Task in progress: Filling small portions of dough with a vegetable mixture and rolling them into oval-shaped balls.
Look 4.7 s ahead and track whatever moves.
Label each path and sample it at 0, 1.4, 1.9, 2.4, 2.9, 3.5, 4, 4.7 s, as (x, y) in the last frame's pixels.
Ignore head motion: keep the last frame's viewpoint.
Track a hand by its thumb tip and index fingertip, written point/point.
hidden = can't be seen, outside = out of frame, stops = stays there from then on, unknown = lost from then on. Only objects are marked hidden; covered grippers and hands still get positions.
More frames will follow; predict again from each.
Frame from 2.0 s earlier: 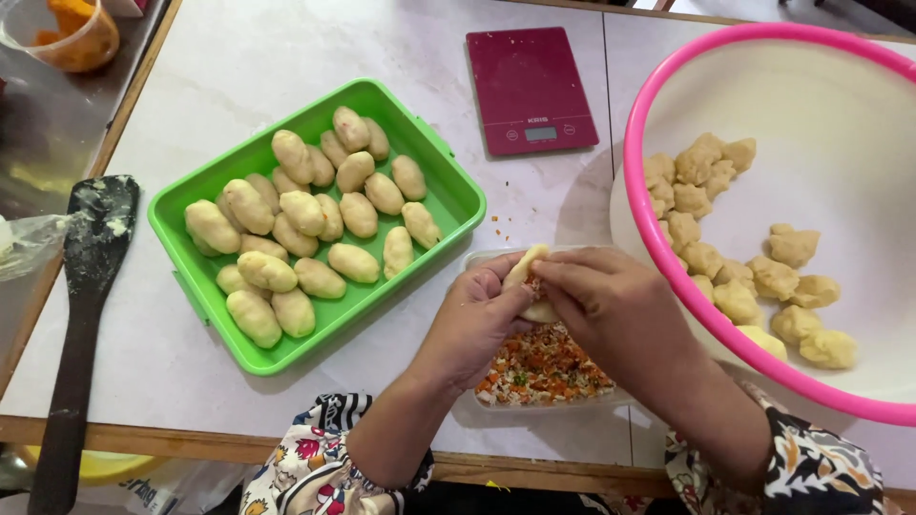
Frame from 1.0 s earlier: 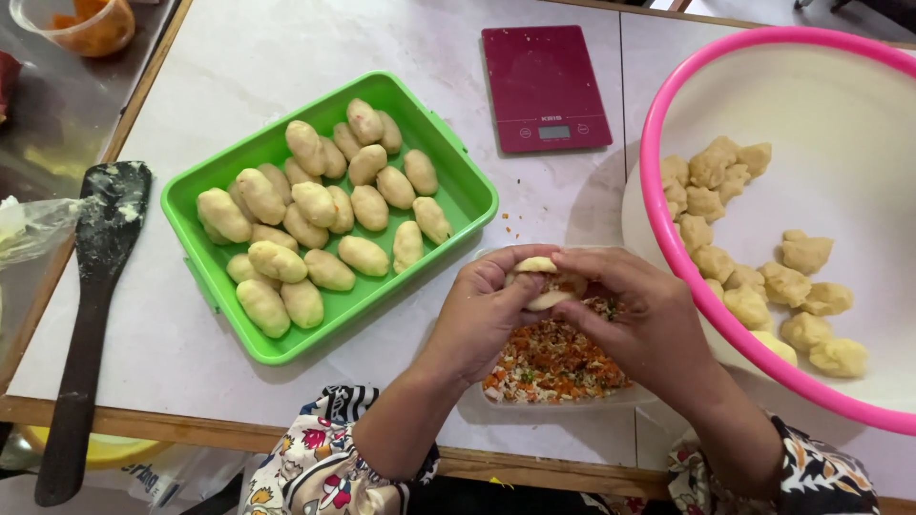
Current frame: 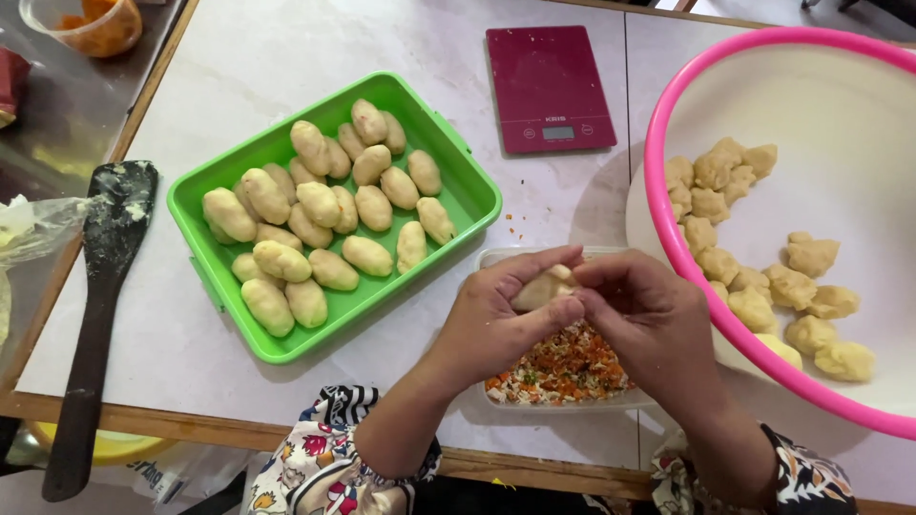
pale yellow dough portion: (544, 288) (540, 288) (562, 287) (505, 294) (507, 301) (491, 271) (520, 279) (552, 301)
left hand: (577, 306)/(573, 249) (562, 326)/(553, 224) (553, 274)/(569, 240) (491, 230)/(514, 274) (502, 246)/(517, 252) (476, 233)/(502, 242) (471, 229)/(527, 249) (542, 270)/(576, 246)
right hand: (575, 292)/(573, 267) (560, 289)/(552, 280) (578, 281)/(564, 257) (607, 311)/(596, 261) (626, 287)/(594, 253) (569, 420)/(582, 413) (558, 340)/(565, 327) (572, 313)/(572, 282)

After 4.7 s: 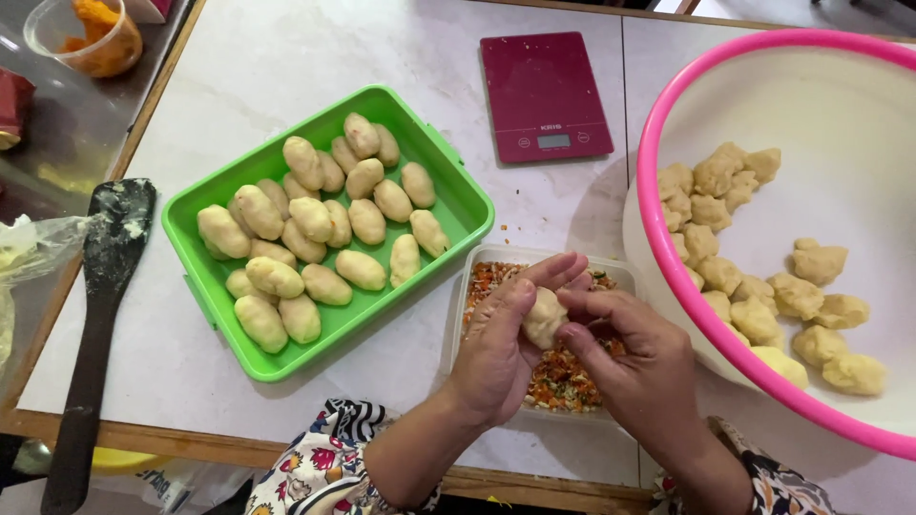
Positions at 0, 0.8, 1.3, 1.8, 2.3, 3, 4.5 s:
pale yellow dough portion: (542, 316) (556, 297) (507, 314) (520, 330) (545, 326) (542, 319) (525, 300)
left hand: (532, 285)/(568, 260) (553, 296)/(561, 272) (495, 258)/(519, 290) (521, 279)/(523, 295) (531, 292)/(568, 291) (525, 283)/(566, 274) (458, 267)/(547, 269)
right hand: (563, 329)/(563, 297) (567, 328)/(586, 302) (574, 336)/(575, 316) (531, 374)/(531, 312) (551, 348)/(547, 320) (568, 327)/(576, 305) (552, 360)/(579, 312)

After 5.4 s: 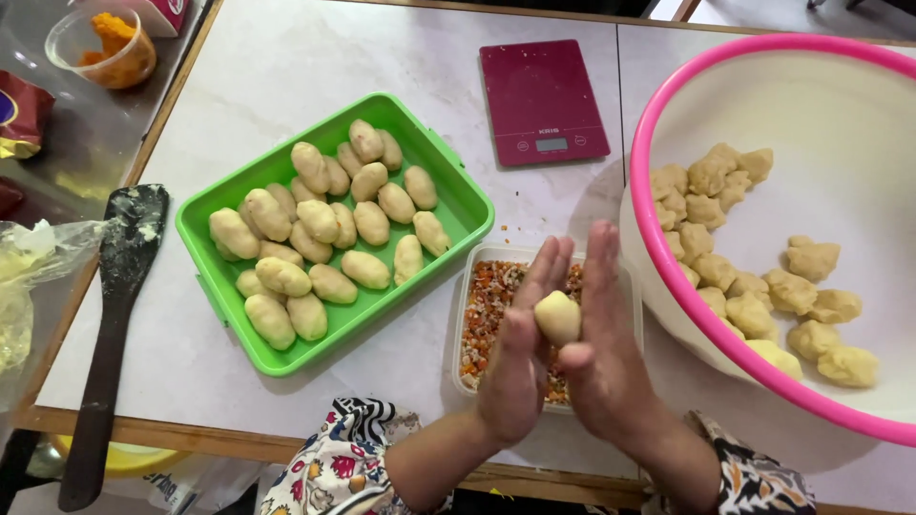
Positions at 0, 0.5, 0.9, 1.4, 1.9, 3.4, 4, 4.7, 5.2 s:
pale yellow dough portion: (557, 318) (609, 360) (645, 376) (559, 355) (513, 333) (311, 246) stops
pale yellow dough portion: hidden hidden hidden hidden hidden hidden hidden (544, 285) (518, 322)
left hand: (511, 311)/(555, 242) (470, 352)/(544, 235) outside/(616, 338) (524, 396)/(543, 262) (488, 337)/(492, 307) (666, 225)/(673, 202) (746, 155)/(776, 90) (528, 249)/(595, 234) (431, 267)/(533, 205)
right hand: (524, 486)/(538, 330) (733, 386)/(649, 220) outside/(593, 359) (553, 483)/(577, 305) (674, 382)/(665, 205) (570, 389)/(572, 394) (589, 378)/(604, 381) (500, 468)/(515, 315) (654, 415)/(538, 341)

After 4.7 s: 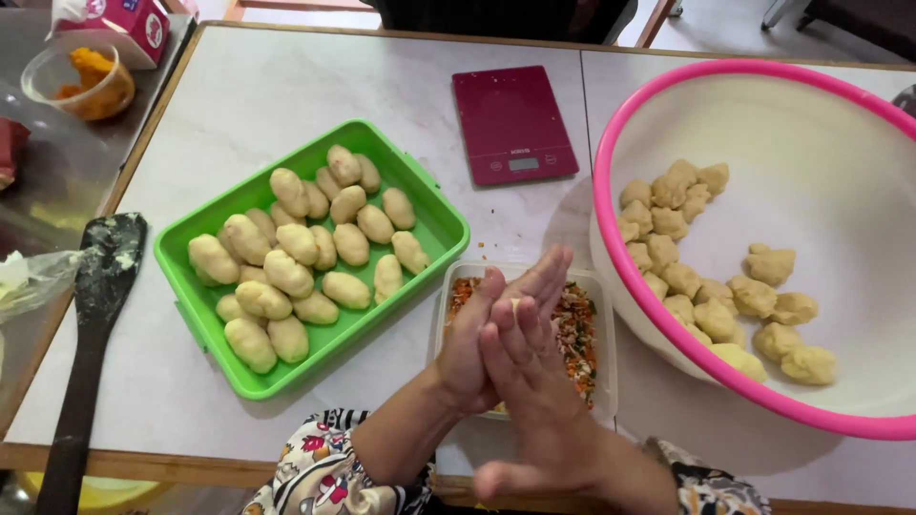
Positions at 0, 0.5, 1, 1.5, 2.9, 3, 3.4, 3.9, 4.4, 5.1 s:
pale yellow dough portion: (515, 305) (492, 341) (532, 296) (471, 270) (504, 319) (503, 318) (507, 320) (500, 302) (497, 316) (510, 317)
left hand: (498, 270)/(564, 253) (404, 291)/(503, 227) (538, 311)/(555, 286) (458, 245)/(469, 246) (500, 312)/(521, 293) (504, 312)/(525, 290) (515, 323)/(527, 295) (485, 297)/(510, 280) (496, 309)/(520, 293) (512, 365)/(527, 292)
right hand: (478, 489)/(487, 335) (615, 430)/(508, 361) (548, 294)/(550, 280) (540, 339)/(528, 304) (512, 321)/(494, 302) (522, 331)/(492, 304) (516, 322)/(511, 320) (544, 374)/(533, 367) (519, 315)/(512, 295) (530, 320)/(544, 282)

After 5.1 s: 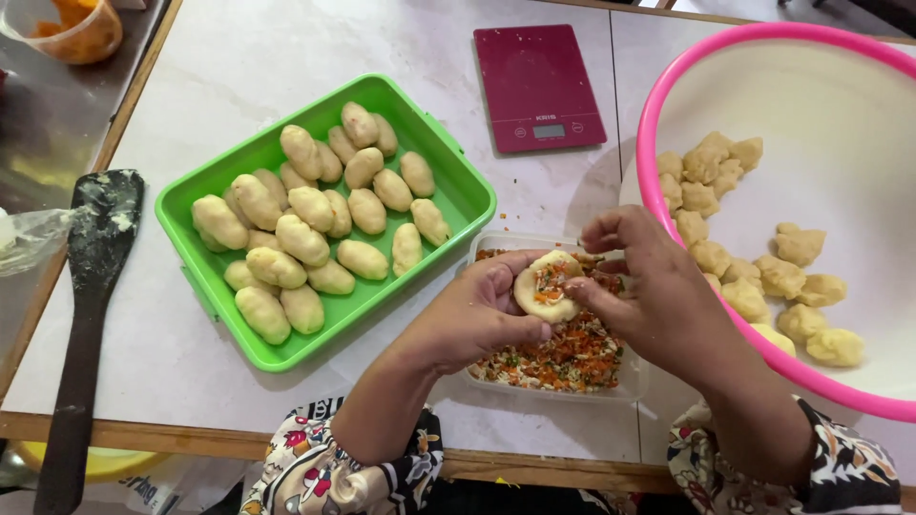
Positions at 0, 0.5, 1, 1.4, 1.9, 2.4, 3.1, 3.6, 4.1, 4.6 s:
pale yellow dough portion: (550, 286) (546, 274) (540, 258) (538, 278) (530, 269) (531, 263) (535, 273) (527, 266) (537, 287) (549, 284)
left hand: (553, 336)/(567, 260) (562, 298)/(567, 242) (553, 279)/(559, 226) (569, 273)/(578, 254) (557, 272)/(568, 250) (550, 259)/(556, 241) (541, 293)/(535, 211) (536, 257)/(553, 244) (540, 254)/(557, 220) (557, 314)/(549, 217)
right hand: (570, 289)/(588, 250) (575, 271)/(563, 258) (565, 282)/(555, 253) (565, 270)/(569, 249) (551, 270)/(558, 262) (559, 280)/(569, 268) (549, 284)/(551, 271) (540, 283)/(544, 272) (550, 288)/(546, 253) (571, 273)/(566, 246)

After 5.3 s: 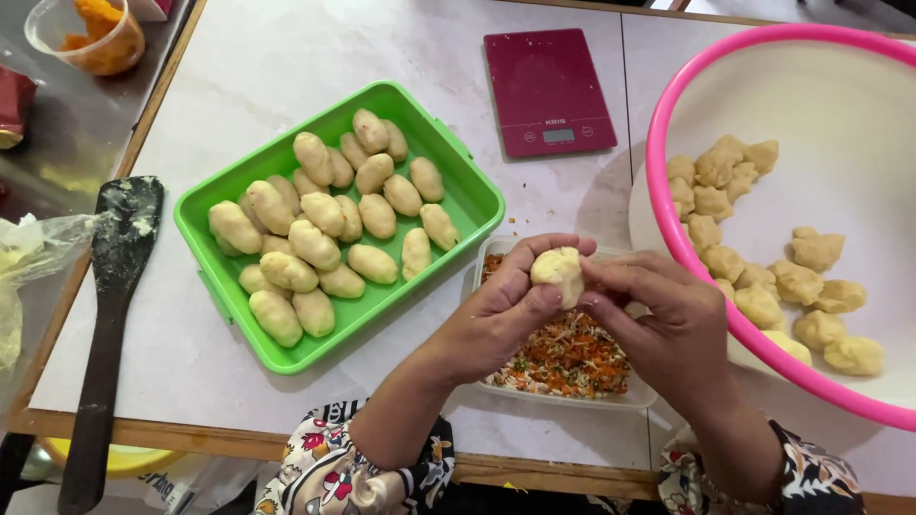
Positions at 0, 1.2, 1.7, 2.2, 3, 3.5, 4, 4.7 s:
pale yellow dough portion: (557, 276) (547, 297) (554, 282) (563, 281) (538, 284) (542, 289) (551, 291) hidden
left hand: (555, 289)/(575, 240) (572, 306)/(595, 253) (556, 280)/(577, 250) (555, 303)/(580, 235) (551, 272)/(573, 247) (545, 292)/(563, 235) (563, 293)/(570, 235) (534, 396)/(516, 244)
right hand: (581, 292)/(580, 265) (561, 319)/(558, 293) (571, 285)/(568, 267) (554, 302)/(581, 245) (564, 302)/(553, 269) (572, 308)/(561, 280) (578, 313)/(562, 265) (583, 283)/(560, 289)

